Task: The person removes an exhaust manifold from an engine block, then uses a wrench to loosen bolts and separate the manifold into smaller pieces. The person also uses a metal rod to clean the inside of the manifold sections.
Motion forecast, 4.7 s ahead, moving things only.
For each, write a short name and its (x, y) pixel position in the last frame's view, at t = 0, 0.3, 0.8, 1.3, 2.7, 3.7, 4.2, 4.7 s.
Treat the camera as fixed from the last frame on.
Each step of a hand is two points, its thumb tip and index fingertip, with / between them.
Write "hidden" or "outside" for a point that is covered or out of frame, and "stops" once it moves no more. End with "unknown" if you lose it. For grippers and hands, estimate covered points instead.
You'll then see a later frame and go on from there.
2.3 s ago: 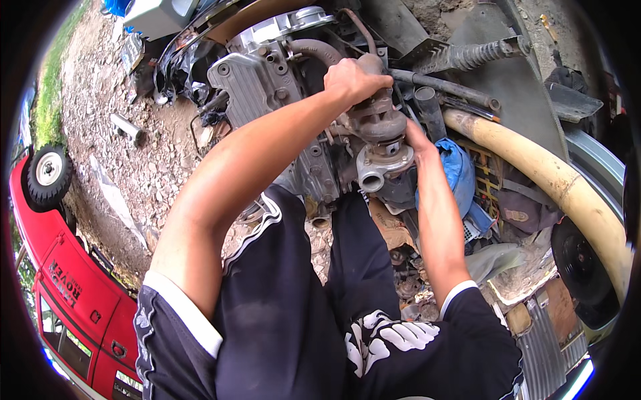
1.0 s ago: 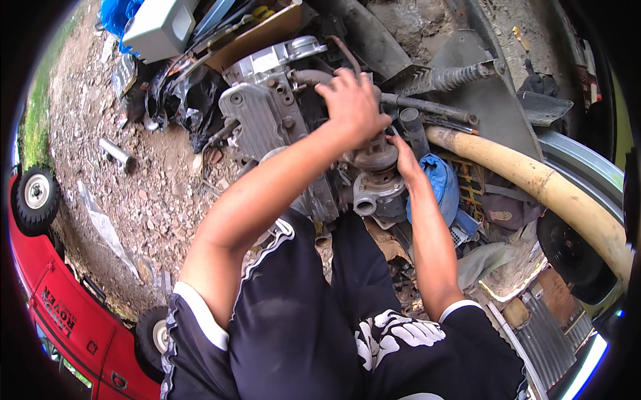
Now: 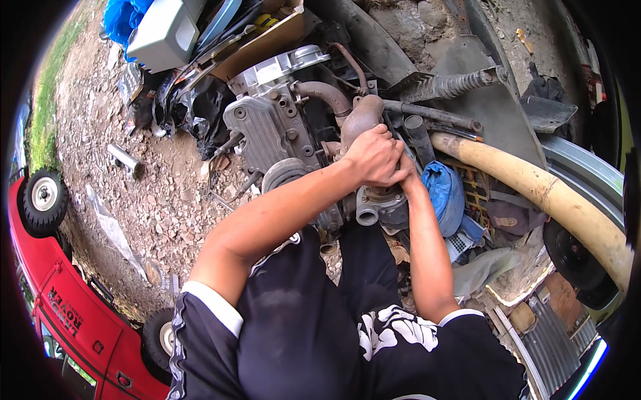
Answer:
rusty exhaust manifold with turbocharger: (365, 134) (361, 136) (361, 135) (359, 151) (377, 163) (366, 148) (380, 143) (383, 141)
left hand: (406, 169)/(390, 151) (399, 174)/(388, 153) (394, 161)/(390, 151) (320, 119)/(330, 127) (288, 111)/(302, 116) (349, 249)/(348, 220) (378, 185)/(366, 182) (369, 183)/(369, 186)
right hand: (392, 148)/(381, 148) (391, 152)/(383, 149) (396, 152)/(382, 155) (391, 158)/(376, 164) (407, 169)/(398, 170) (396, 151)/(383, 154) (408, 150)/(393, 150) (415, 139)/(399, 139)

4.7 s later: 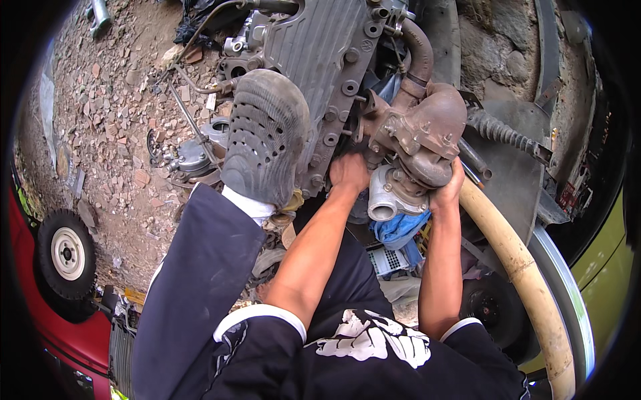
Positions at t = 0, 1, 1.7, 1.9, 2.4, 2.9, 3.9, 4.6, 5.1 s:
left hand: (361, 162)/(357, 164) (377, 170)/(350, 163) (377, 171)/(350, 165) (376, 171)/(355, 163) (375, 174)/(358, 160) (348, 150)/(353, 150) (421, 101)/(399, 88) (453, 125)/(431, 88) (447, 125)/(429, 92)
right hand: (453, 153)/(434, 142) (451, 148)/(431, 138) (449, 150)/(430, 139) (449, 155)/(431, 144) (449, 155)/(431, 144) (450, 156)/(430, 144) (436, 161)/(418, 153) (432, 149)/(415, 145) (495, 119)/(470, 90)

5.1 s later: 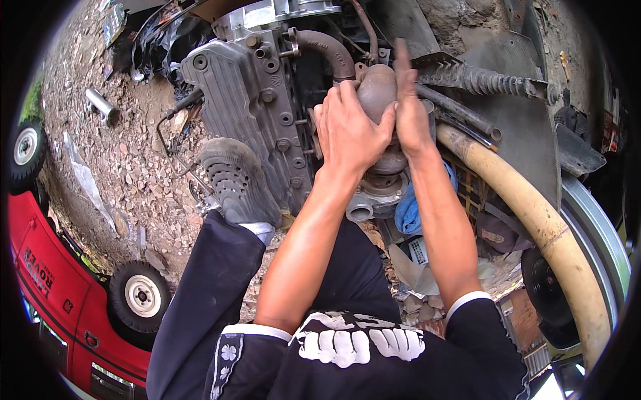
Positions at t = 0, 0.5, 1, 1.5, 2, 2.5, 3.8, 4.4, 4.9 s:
rusty exhaust manifold with turbocharger: (379, 122) (374, 125) (368, 125) (367, 129) (369, 141) (366, 147) (372, 134) (376, 134) (368, 133)
left hand: (391, 109)/(356, 86) (330, 98)/(318, 83) (243, 47)/(223, 38) (239, 52)/(225, 40) (243, 52)/(228, 45) (246, 50)/(229, 43) (249, 54)/(231, 45) (248, 54)/(232, 43) (251, 50)/(235, 40)
right hand: (439, 77)/(414, 55) (410, 60)/(391, 35) (457, 55)/(428, 35) (406, 62)/(389, 57) (377, 114)/(364, 115) (374, 119)/(357, 125) (403, 76)/(373, 87) (376, 71)/(365, 77) (400, 78)/(393, 84)

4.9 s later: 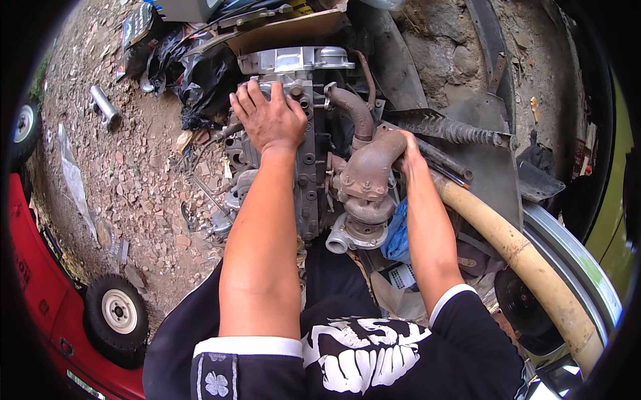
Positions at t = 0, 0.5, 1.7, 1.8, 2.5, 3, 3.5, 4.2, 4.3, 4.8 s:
rusty exhaust manifold with turbocharger: (365, 174) (356, 162) (353, 155) (354, 156) (350, 153) (348, 153) (360, 166) (366, 222) (374, 240) (314, 341)
left hand: (289, 97)/(276, 85) (283, 100)/(272, 87) (280, 97)/(270, 83) (281, 97)/(271, 83) (279, 93)/(270, 82) (276, 97)/(269, 87) (278, 101)/(271, 90) (286, 94)/(276, 85) (294, 93)/(281, 82) (265, 316)/(302, 312)
right hand: (394, 129)/(388, 133) (399, 118)/(391, 117) (402, 111)/(386, 111) (404, 110)/(385, 110) (399, 110)/(385, 110) (365, 118)/(369, 121) (383, 134)/(387, 139) (383, 243)/(387, 234) (388, 263)/(394, 253) (321, 363)/(329, 355)

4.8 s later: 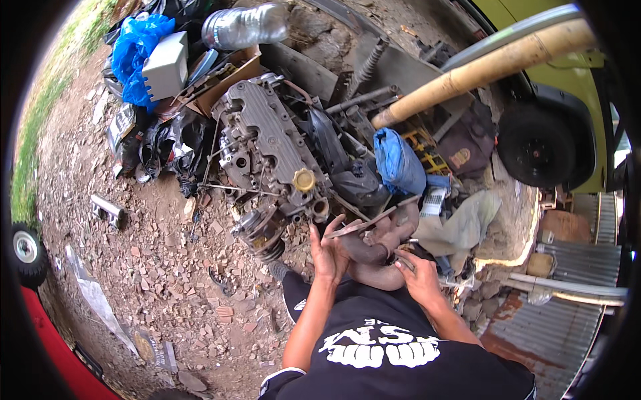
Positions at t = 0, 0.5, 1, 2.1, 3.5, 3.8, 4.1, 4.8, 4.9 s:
rusty exhaust manifold with turbocharger: (377, 248) (332, 298) (289, 301) (283, 291) (293, 287) stops
silver open-end wrench: hidden hidden hidden hidden (293, 296) (319, 269) (317, 266) (309, 311) (315, 311)
left hand: (310, 225)/(343, 216) (305, 300)/(324, 295) (284, 295)/(296, 294) (270, 288)/(275, 289) (246, 314)/(260, 313) (250, 317)/(263, 316) (254, 316)/(268, 315) stops
right hand: (399, 264)/(400, 252) (369, 313)/(368, 302) (320, 307)/(320, 302) (312, 281)/(313, 279) (305, 293)/(307, 297) (308, 290)/(309, 294) (310, 287)/(309, 294) (307, 324)/(309, 328) (312, 326)/(311, 330)

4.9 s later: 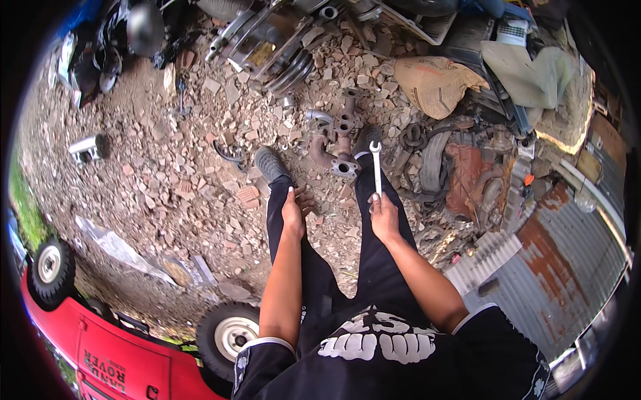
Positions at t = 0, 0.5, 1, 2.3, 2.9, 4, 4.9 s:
silver open-end wrench: (378, 170) (374, 202) (357, 237) (347, 200) (318, 209) (335, 206) (336, 202)
left hand: (291, 188)/(306, 188) (272, 192)/(276, 196) (321, 189)/(316, 186) (368, 156)/(362, 148) stops
right hand: (376, 194)/(374, 201) (368, 220)/(361, 225) (351, 248)/(344, 250) (334, 202)/(332, 200) (307, 206)/(297, 202) (321, 211)/(317, 214) (324, 207)/(321, 208)

